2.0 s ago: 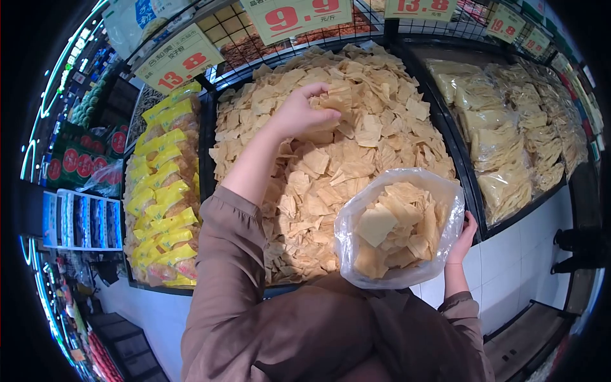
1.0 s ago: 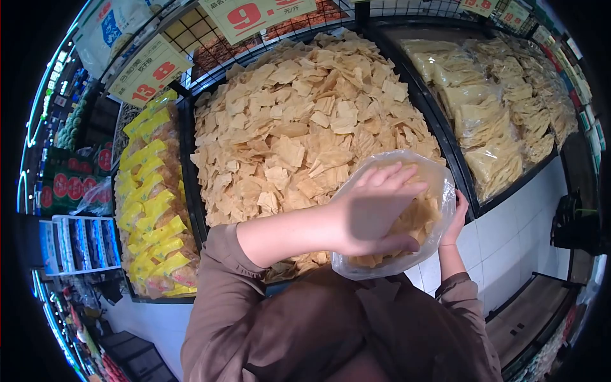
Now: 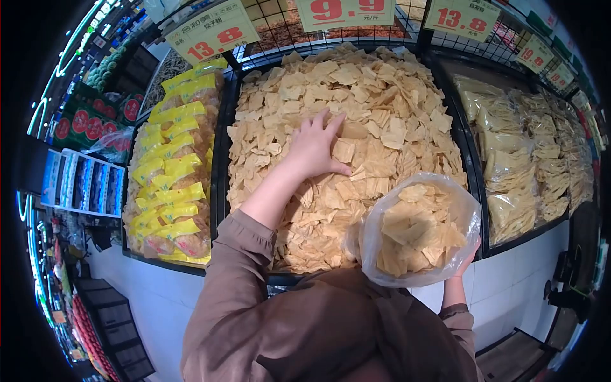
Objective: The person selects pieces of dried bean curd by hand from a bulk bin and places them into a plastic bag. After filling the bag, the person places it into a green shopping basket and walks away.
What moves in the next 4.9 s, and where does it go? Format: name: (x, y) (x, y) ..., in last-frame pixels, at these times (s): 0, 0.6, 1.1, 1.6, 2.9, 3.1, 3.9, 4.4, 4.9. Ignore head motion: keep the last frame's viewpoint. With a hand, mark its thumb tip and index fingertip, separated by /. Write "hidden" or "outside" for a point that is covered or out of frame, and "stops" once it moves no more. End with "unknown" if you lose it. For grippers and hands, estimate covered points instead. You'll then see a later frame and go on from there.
clear plastic bag: (419, 230) (420, 228) (417, 226) (438, 242) (439, 244) (438, 245) (435, 250) (438, 261) (425, 252)
handful of dried bean curd: hidden (342, 134) (331, 123) (394, 144) hidden hidden hidden hidden hidden
left hand: (346, 172)/(342, 116) (349, 154)/(346, 122) (333, 128)/(331, 122) (391, 158)/(400, 143) (385, 263)/(396, 215) (385, 266)/(398, 220) (382, 281)/(405, 256) (385, 279)/(404, 224) (395, 167)/(412, 144)
right hand: (461, 239)/(471, 229) (455, 238)/(474, 228) (449, 241)/(473, 228) (480, 225)/(483, 209) (499, 238)/(494, 226) (503, 237)/(499, 231) (502, 251)/(489, 223) (496, 271)/(504, 222) (481, 280)/(488, 234)

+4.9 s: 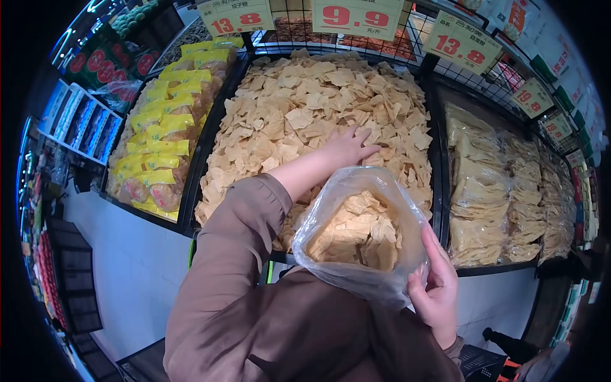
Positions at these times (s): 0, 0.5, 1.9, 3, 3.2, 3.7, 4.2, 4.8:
clear plastic bag: (361, 232) (362, 227) (359, 230) (362, 226) (362, 226) (367, 227) (374, 236) (363, 229)
handful of dried bean curd: hidden hidden hidden (288, 104) (278, 102) (352, 144) hidden hidden
left hand: (360, 163)/(380, 146) (343, 150)/(356, 136) (300, 127)/(291, 82) (291, 113)/(286, 96) (282, 96)/(277, 88) (342, 161)/(367, 123) (350, 258)/(402, 210) (344, 131)/(344, 94)
right hand: (415, 276)/(426, 227) (417, 272)/(424, 225) (412, 273)/(423, 225) (410, 269)/(421, 223) (411, 269)/(421, 224) (413, 263)/(423, 219) (414, 272)/(426, 222) (410, 273)/(418, 226)

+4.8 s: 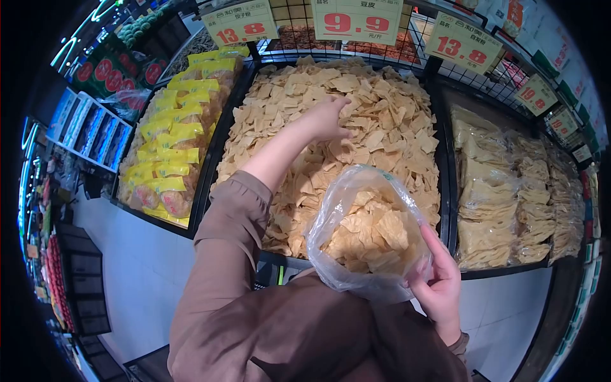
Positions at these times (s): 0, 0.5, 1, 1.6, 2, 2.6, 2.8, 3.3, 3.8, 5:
clear plastic bag: (368, 232) (375, 231) (374, 227) (383, 239) (381, 229) (376, 226) (374, 228) (371, 235) (362, 239) (370, 237)
handful of dried bean curd: hidden (369, 124) (340, 106) (395, 241) hidden hidden hidden hidden hidden hidden
left hand: (349, 136)/(348, 100) (362, 140)/(368, 110) (339, 125)/(344, 102) (369, 256)/(419, 217) (351, 226)/(364, 183) (329, 247)/(356, 195) (329, 243)/(349, 190) (329, 239)/(353, 190) (285, 168)/(257, 138) (277, 158)/(270, 145)
right hand: (415, 275)/(422, 228) (418, 276)/(429, 227) (415, 273)/(426, 222) (417, 273)/(431, 223) (422, 272)/(434, 223) (364, 244)/(354, 220) (351, 265)/(346, 241) (386, 253)/(379, 228) (405, 308)/(413, 261) (416, 283)/(437, 233)

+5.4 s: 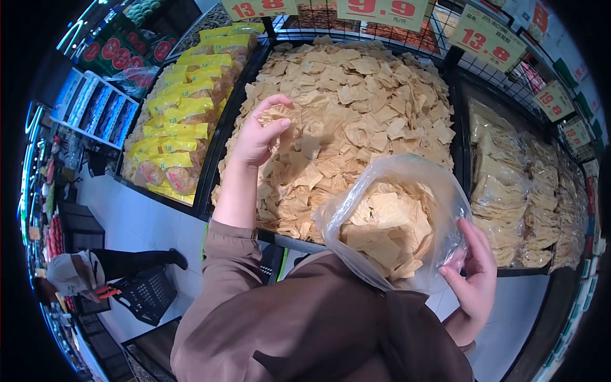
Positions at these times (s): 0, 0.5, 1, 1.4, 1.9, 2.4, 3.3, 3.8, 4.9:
clear plastic bag: (393, 224) (413, 231) (393, 222) (390, 222) (389, 220) (392, 220) (404, 218) (403, 217) (386, 225)
handful of dried bean curd: (280, 119) (434, 229) hidden hidden hidden hidden hidden hidden hidden
handful of dried bean curd: hidden hidden hidden hidden (323, 133) (313, 107) hidden hidden hidden
left hand: (288, 123)/(287, 104) (398, 269)/(441, 241) (347, 159)/(355, 145) (328, 168)/(320, 115) (330, 146)/(324, 124) (318, 114)/(314, 88) (344, 224)/(386, 188) (334, 226)/(344, 227) (284, 185)/(252, 143)
right hand: (441, 270)/(463, 222) (447, 266)/(467, 218) (448, 267)/(460, 227) (447, 264)/(459, 224) (444, 265)/(457, 223) (447, 264)/(460, 222) (464, 255)/(478, 215) (382, 244)/(373, 211) (465, 248)/(478, 215)

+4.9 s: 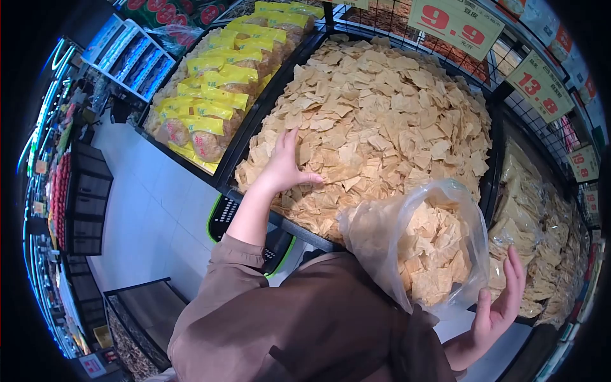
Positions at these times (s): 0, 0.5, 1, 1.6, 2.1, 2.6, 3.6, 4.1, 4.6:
clear plastic bag: (420, 246) (420, 246) (419, 248) (425, 248) (437, 255) (422, 249) (426, 247) (438, 259) (437, 250)
handful of dried bean curd: hidden hidden (340, 154) (347, 125) hidden hidden hidden hidden hidden
handful of dried bean curd: hidden hidden hidden hidden hidden (405, 139) (451, 144) (451, 261) hidden
left hand: (320, 178)/(296, 127) (353, 179)/(340, 130) (350, 167)/(340, 143) (357, 137)/(358, 120) (434, 286)/(460, 282) (408, 160)/(405, 116) (453, 157)/(463, 124) (417, 274)/(468, 237) (410, 222)/(450, 210)
right hand: (486, 286)/(505, 259) (483, 295)/(507, 253) (476, 294)/(500, 249) (469, 286)/(498, 251) (476, 283)/(498, 261) (474, 282)/(493, 259) (475, 276)/(491, 254) (477, 283)/(493, 260) (409, 289)/(405, 261)

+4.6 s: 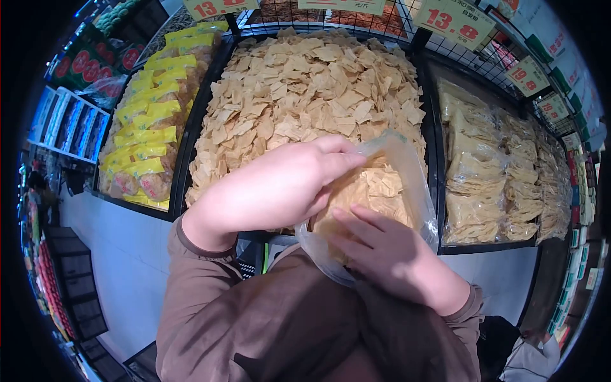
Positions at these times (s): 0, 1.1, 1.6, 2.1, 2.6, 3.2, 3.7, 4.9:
clear plastic bag: (370, 205) (352, 200) (358, 209) (357, 207) (359, 208) (355, 211) (355, 240) (371, 232)
handful of dried bean curd: hidden hidden hidden hidden (300, 54) (293, 45) (406, 238) hidden
left hand: (325, 186)/(361, 160) (304, 135)/(315, 91) (336, 100)/(329, 75) (307, 71)/(296, 53) (305, 74)/(297, 42) (290, 59)/(285, 49) (385, 263)/(420, 246) (398, 196)/(415, 175)
right hand: (360, 253)/(340, 227) (407, 231)/(435, 176) (420, 248)/(432, 219) (423, 243)/(432, 217) (418, 246)/(432, 224) (415, 248)/(427, 223) (426, 239)/(438, 212) (430, 244)/(442, 217)

